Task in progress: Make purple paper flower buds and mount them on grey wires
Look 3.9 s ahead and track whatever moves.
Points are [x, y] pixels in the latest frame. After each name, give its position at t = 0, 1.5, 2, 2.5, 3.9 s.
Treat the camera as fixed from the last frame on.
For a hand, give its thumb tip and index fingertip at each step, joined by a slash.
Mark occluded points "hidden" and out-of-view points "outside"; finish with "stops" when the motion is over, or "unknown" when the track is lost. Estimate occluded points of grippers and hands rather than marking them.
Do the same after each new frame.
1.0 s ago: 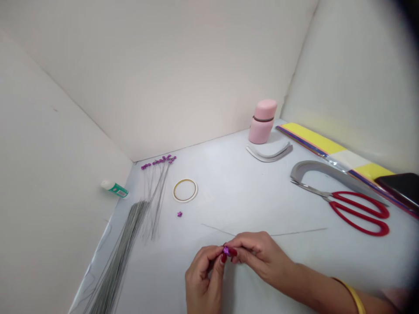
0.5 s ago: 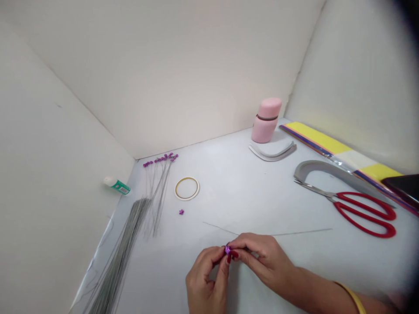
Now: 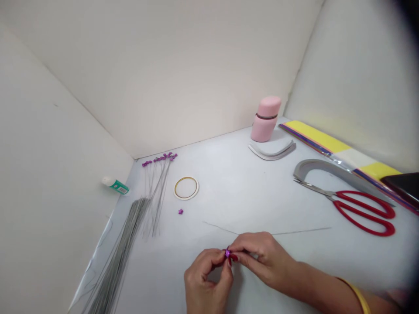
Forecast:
left hand: [225, 260]/[231, 261] [223, 259]/[231, 258] [223, 260]/[231, 253] [224, 255]/[224, 247] [224, 259]/[231, 257]
right hand: [234, 254]/[226, 258] [237, 254]/[226, 256] [238, 253]/[226, 253] [238, 247]/[229, 248] [235, 253]/[231, 258]

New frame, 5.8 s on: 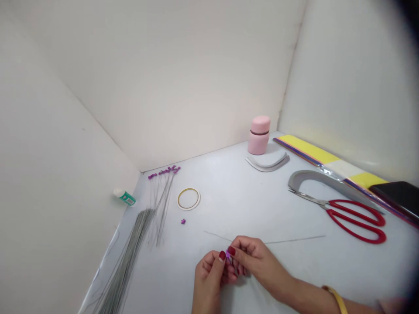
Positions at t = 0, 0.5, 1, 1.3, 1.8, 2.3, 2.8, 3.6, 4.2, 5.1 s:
shiny purple paper flower bud: [228, 255] [228, 253] [228, 254] [226, 257] [227, 254] [227, 255] [217, 249] [209, 247] [203, 246] [210, 253]
left hand: [225, 251]/[229, 267] [229, 259]/[231, 251] [229, 260]/[230, 255] [229, 261]/[226, 262] [228, 258]/[228, 253] [230, 258]/[228, 255] [215, 247]/[217, 244] [210, 254]/[221, 253] [199, 239]/[198, 238] unknown
right hand: [229, 247]/[231, 262] [230, 246]/[233, 258] [228, 248]/[232, 258] [226, 254]/[228, 258] [228, 246]/[228, 253] [227, 250]/[229, 257] [238, 241]/[242, 253] [202, 214]/[202, 218] [206, 246]/[204, 237] [212, 252]/[210, 253]

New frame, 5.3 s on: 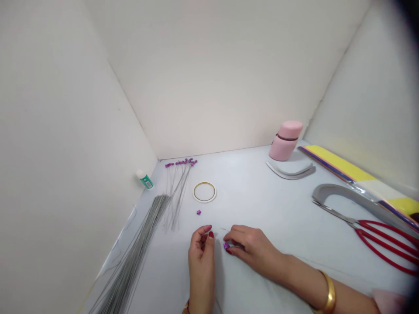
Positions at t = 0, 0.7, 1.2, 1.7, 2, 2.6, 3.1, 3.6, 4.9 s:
thin white tape roll with yellow core: [204, 192] [206, 194] [248, 229] [261, 232] [262, 233] [260, 232] [243, 229] [252, 233] [245, 231]
left hand: [213, 232]/[209, 227] [211, 232]/[210, 230] [242, 245]/[241, 236] [252, 245]/[256, 241] [253, 245]/[254, 241] [270, 256]/[269, 250] [240, 232]/[238, 229] [244, 232]/[250, 253] [258, 248]/[257, 247]
right hand: [230, 247]/[226, 246] [213, 195]/[215, 200] [276, 224]/[266, 229] [298, 226]/[283, 233] [292, 217]/[285, 237] [276, 215]/[275, 235] [266, 231]/[264, 239] [277, 230]/[271, 240] [257, 276]/[249, 241]

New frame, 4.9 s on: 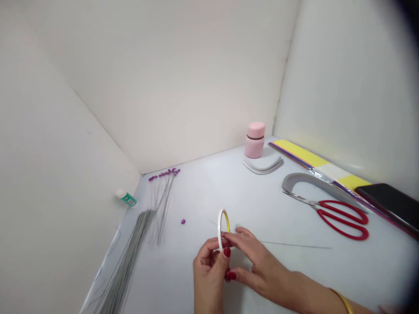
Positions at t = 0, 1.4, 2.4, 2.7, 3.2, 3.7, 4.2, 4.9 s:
thin white tape roll with yellow core: [224, 232] [230, 235] [231, 234] [231, 234] [235, 227] [234, 226] [234, 229] [230, 233]
left hand: [229, 246]/[230, 246] [224, 245]/[229, 246] [225, 245]/[229, 241] [223, 249]/[227, 241] [214, 240]/[220, 234] [219, 246]/[223, 247] [213, 244]/[217, 252] [208, 248]/[213, 256]
right hand: [229, 273]/[222, 242] [227, 258]/[231, 261] [228, 255]/[234, 262] [229, 253]/[231, 257] [236, 243]/[227, 242] [235, 241]/[227, 240] [231, 242]/[225, 240] [225, 243]/[217, 243]

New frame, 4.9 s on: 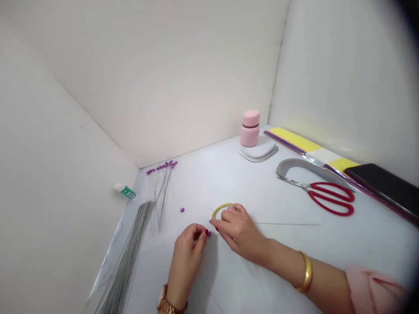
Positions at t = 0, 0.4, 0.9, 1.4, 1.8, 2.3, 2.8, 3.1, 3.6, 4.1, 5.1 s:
left hand: [205, 231]/[210, 238] [202, 228]/[206, 225] [208, 233]/[213, 230] [214, 233]/[215, 229] [214, 233]/[217, 230] [215, 234]/[217, 229] [214, 234]/[218, 229] [215, 233]/[218, 229] [216, 235]/[218, 229] [214, 231]/[218, 229] [212, 230]/[212, 227]
right hand: [220, 225]/[213, 226] [219, 223]/[215, 226] [221, 223]/[220, 229] [221, 226]/[221, 230] [221, 226]/[221, 230] [220, 228]/[220, 231] [220, 228]/[220, 231] [221, 227]/[219, 230] [220, 226]/[219, 230] [220, 227]/[220, 230] [260, 197]/[256, 191]

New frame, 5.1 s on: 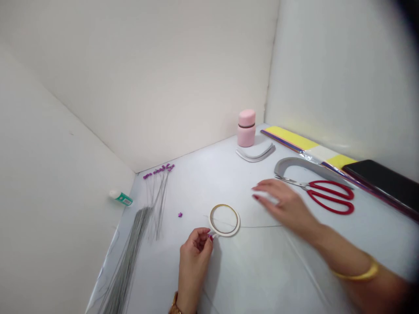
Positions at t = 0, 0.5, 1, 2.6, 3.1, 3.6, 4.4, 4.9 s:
shiny purple paper flower bud: [211, 235] [211, 237] [208, 238] [208, 239] [207, 239] [211, 237] [225, 241] [222, 238]
red-handled scissors: [316, 190] [314, 188] hidden [246, 262] [248, 265] [294, 196] [281, 192] [281, 192]
left hand: [211, 236]/[211, 233] [212, 238]/[211, 236] [208, 235]/[206, 233] [207, 233]/[202, 231] [207, 235]/[202, 232] [212, 235]/[208, 234] [225, 240]/[220, 241] [222, 237]/[220, 236]
right hand: [260, 199]/[255, 193] [315, 193]/[316, 182] unknown

